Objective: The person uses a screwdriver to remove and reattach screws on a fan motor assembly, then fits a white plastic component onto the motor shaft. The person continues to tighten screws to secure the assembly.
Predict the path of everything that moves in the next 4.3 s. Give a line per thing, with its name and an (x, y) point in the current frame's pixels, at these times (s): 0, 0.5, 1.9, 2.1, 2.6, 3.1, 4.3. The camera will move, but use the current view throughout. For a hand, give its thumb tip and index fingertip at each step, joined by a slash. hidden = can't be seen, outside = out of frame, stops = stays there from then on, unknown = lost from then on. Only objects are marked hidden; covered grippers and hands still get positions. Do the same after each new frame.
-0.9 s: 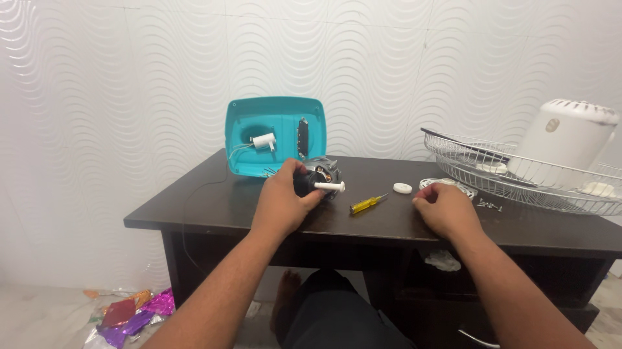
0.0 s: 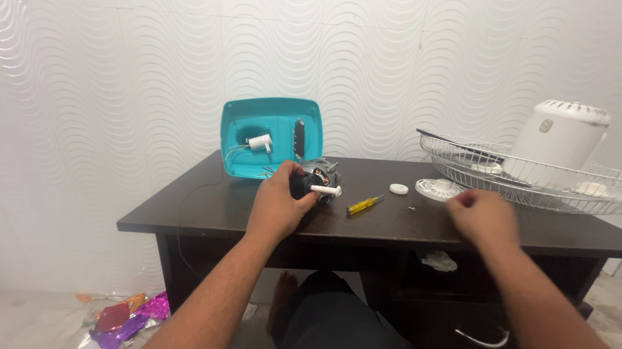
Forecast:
yellow-handled screwdriver: (364, 205) (364, 205) (364, 205) (364, 205) (364, 205) (364, 205) (359, 186)
small metal screw: hidden (490, 207) (317, 179) (316, 180) (319, 182) hidden hidden
left hand: (317, 194)/(298, 175) (317, 194)/(298, 174) (316, 202)/(299, 178) (318, 204)/(300, 178) stops
right hand: (453, 205)/(461, 206) (493, 212)/(509, 213) (322, 181)/(324, 179) (321, 184)/(324, 181) (322, 184)/(325, 177) (337, 172)/(342, 171) (371, 175)/(368, 182)

